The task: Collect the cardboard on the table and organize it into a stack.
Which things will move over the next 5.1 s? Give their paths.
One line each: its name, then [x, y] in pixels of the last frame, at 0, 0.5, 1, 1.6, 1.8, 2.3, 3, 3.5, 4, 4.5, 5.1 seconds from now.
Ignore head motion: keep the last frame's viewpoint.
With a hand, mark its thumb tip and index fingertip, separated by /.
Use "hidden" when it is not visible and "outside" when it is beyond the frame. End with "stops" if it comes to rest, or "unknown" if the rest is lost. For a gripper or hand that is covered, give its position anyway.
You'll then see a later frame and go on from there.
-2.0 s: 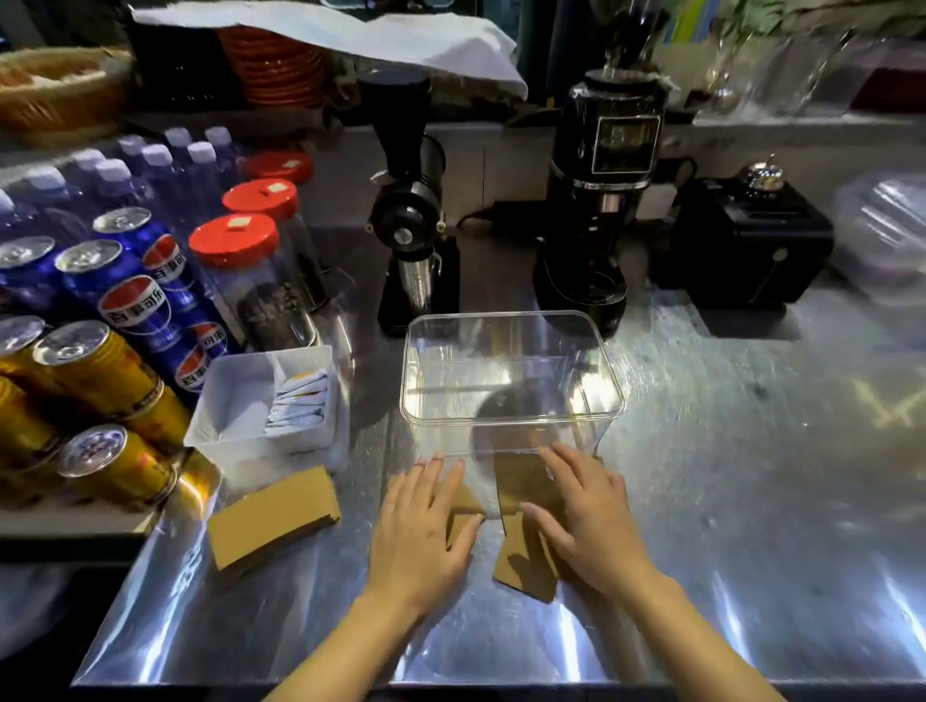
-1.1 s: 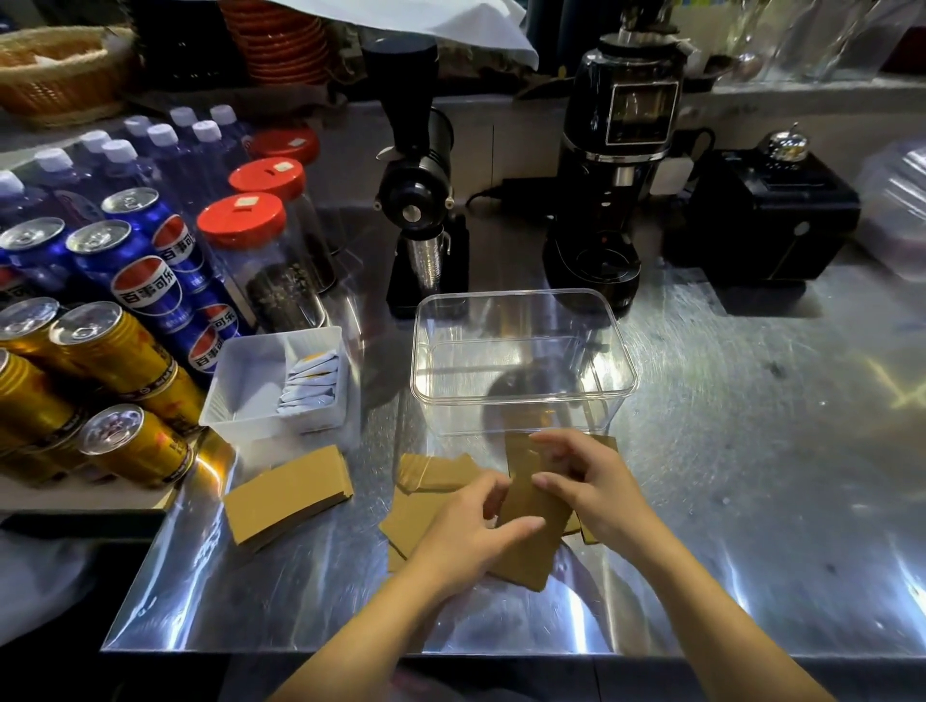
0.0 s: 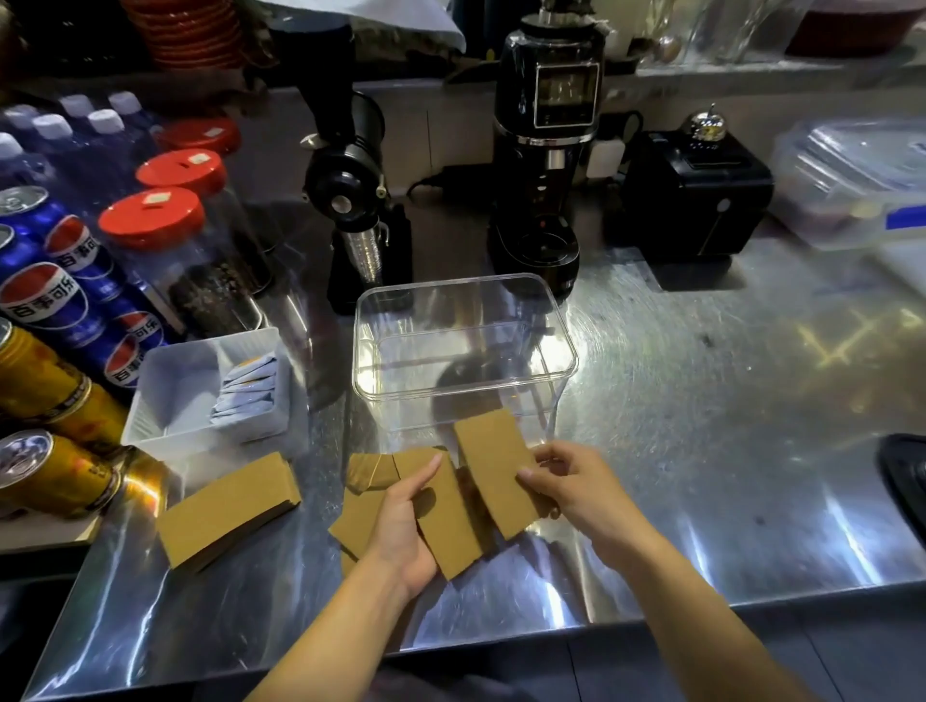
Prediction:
brown cardboard sleeve: [502, 470] [426, 503] [405, 504] hidden hidden hidden hidden hidden hidden hidden hidden
brown cardboard sleeve: [484, 455] [484, 458] [485, 473] [418, 506] [397, 514] [320, 536] [306, 542] hidden hidden hidden hidden
brown cardboard sleeve: [363, 521] [363, 521] [363, 521] [363, 521] [368, 519] [377, 515] [373, 503] [325, 563] [257, 604] [231, 627] [280, 600]
brown cardboard sleeve: [372, 473] [372, 473] [372, 473] [372, 473] [372, 473] [372, 473] [372, 473] [372, 473] [372, 473] [365, 538] [372, 531]
left hand: [451, 458]/[478, 470] [434, 466]/[459, 462] [401, 449]/[418, 453] [419, 463]/[459, 460] [393, 467]/[430, 461] [296, 476]/[325, 471] [288, 480]/[315, 481] [352, 482]/[416, 496] [308, 513]/[365, 493] [278, 523]/[300, 510] [307, 486]/[352, 498]
right hand: [517, 468]/[514, 466] [475, 467]/[494, 465] [486, 472]/[509, 466] [425, 491]/[436, 481] [415, 476]/[420, 476] [385, 513]/[423, 462] [429, 466]/[437, 451] [380, 483]/[378, 467] [377, 470]/[388, 450] [368, 536]/[389, 453] [399, 474]/[406, 445]

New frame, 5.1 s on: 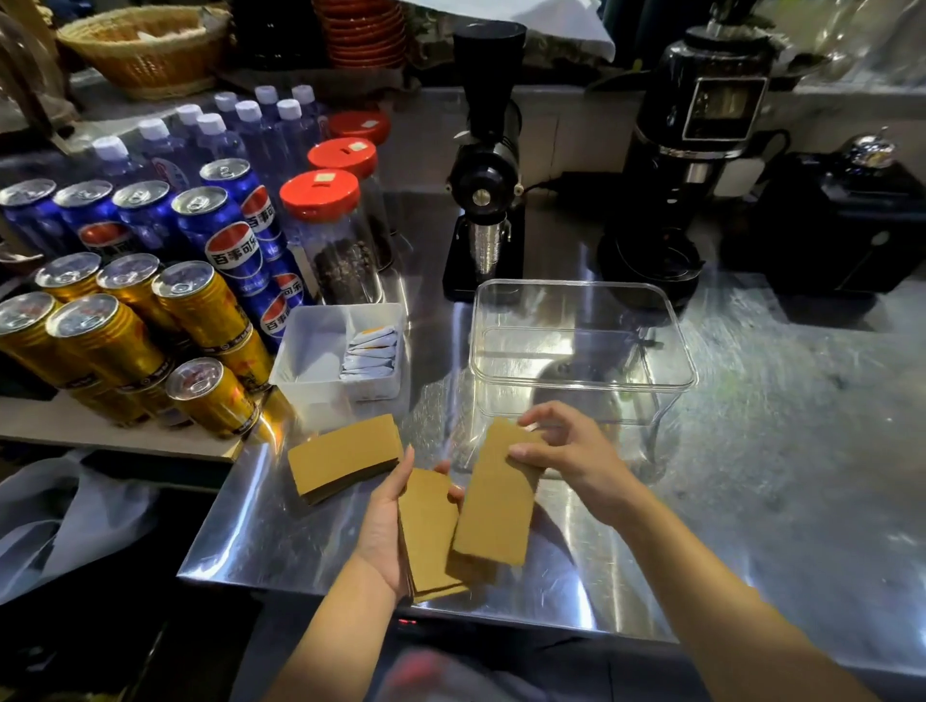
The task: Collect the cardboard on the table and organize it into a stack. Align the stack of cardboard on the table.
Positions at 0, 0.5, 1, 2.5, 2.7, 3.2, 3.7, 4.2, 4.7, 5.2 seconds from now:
brown cardboard sleeve: [499, 492] [481, 529] [547, 454] [534, 448] [528, 453] [539, 457] [532, 451] [361, 415] [300, 426] [301, 429]
left hand: [427, 445]/[460, 465] [487, 463]/[519, 487] [488, 465]/[512, 455] [519, 473]/[503, 454] [489, 487]/[487, 456] [485, 488]/[485, 467] [474, 479]/[470, 460] [346, 445]/[341, 429] [302, 454]/[291, 445] [330, 448]/[302, 467]
right hand: [507, 452]/[518, 426] [469, 487]/[478, 457] [538, 460]/[546, 438] [563, 437]/[558, 464] [563, 436]/[560, 463] [552, 476]/[568, 445] [562, 473]/[564, 449] [434, 424]/[433, 409] [386, 428]/[389, 419] [362, 441]/[390, 437]

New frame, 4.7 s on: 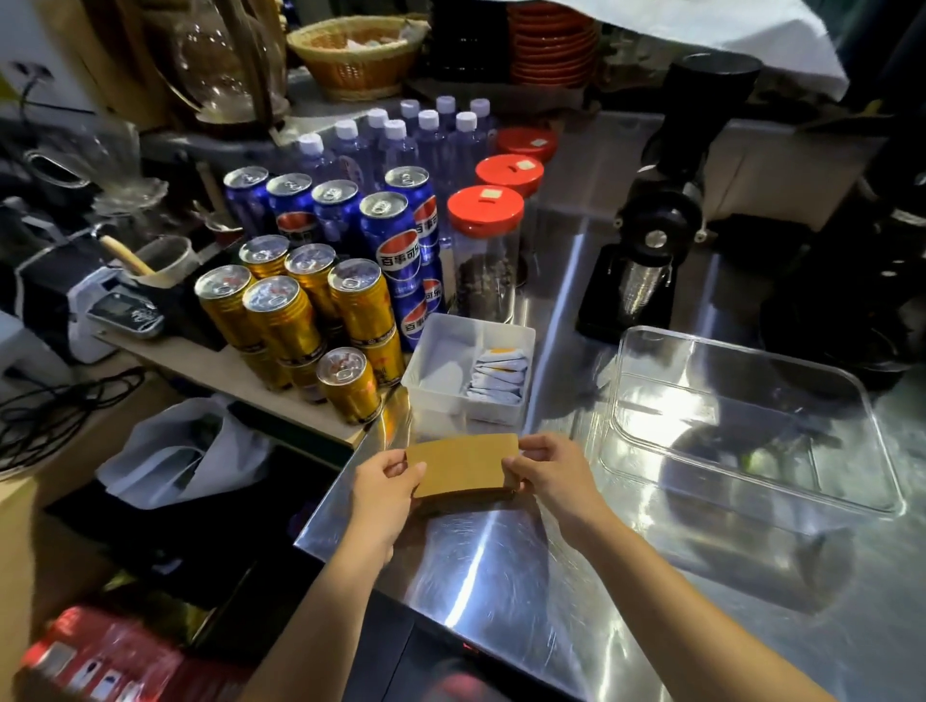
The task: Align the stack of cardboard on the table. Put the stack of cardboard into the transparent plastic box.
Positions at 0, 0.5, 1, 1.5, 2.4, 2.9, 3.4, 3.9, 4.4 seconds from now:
stack of brown cardboard sleeves: [463, 495] [465, 494] [483, 479] [482, 483] [484, 488] [498, 490] [500, 477] [697, 336] [750, 380]
left hand: [420, 462]/[409, 448] [447, 464]/[413, 471] [461, 502]/[448, 454] [451, 457]/[444, 430] [471, 525]/[450, 461] [464, 517]/[455, 476] [456, 501]/[456, 461] [623, 342]/[619, 308] [702, 365]/[695, 374]
right hand: [506, 459]/[509, 450] [480, 466]/[507, 469] [503, 500]/[513, 463] [517, 443]/[510, 465] [538, 445]/[524, 471] [510, 514]/[528, 450] [547, 495]/[548, 452] [729, 368]/[754, 335] [779, 398]/[804, 398]

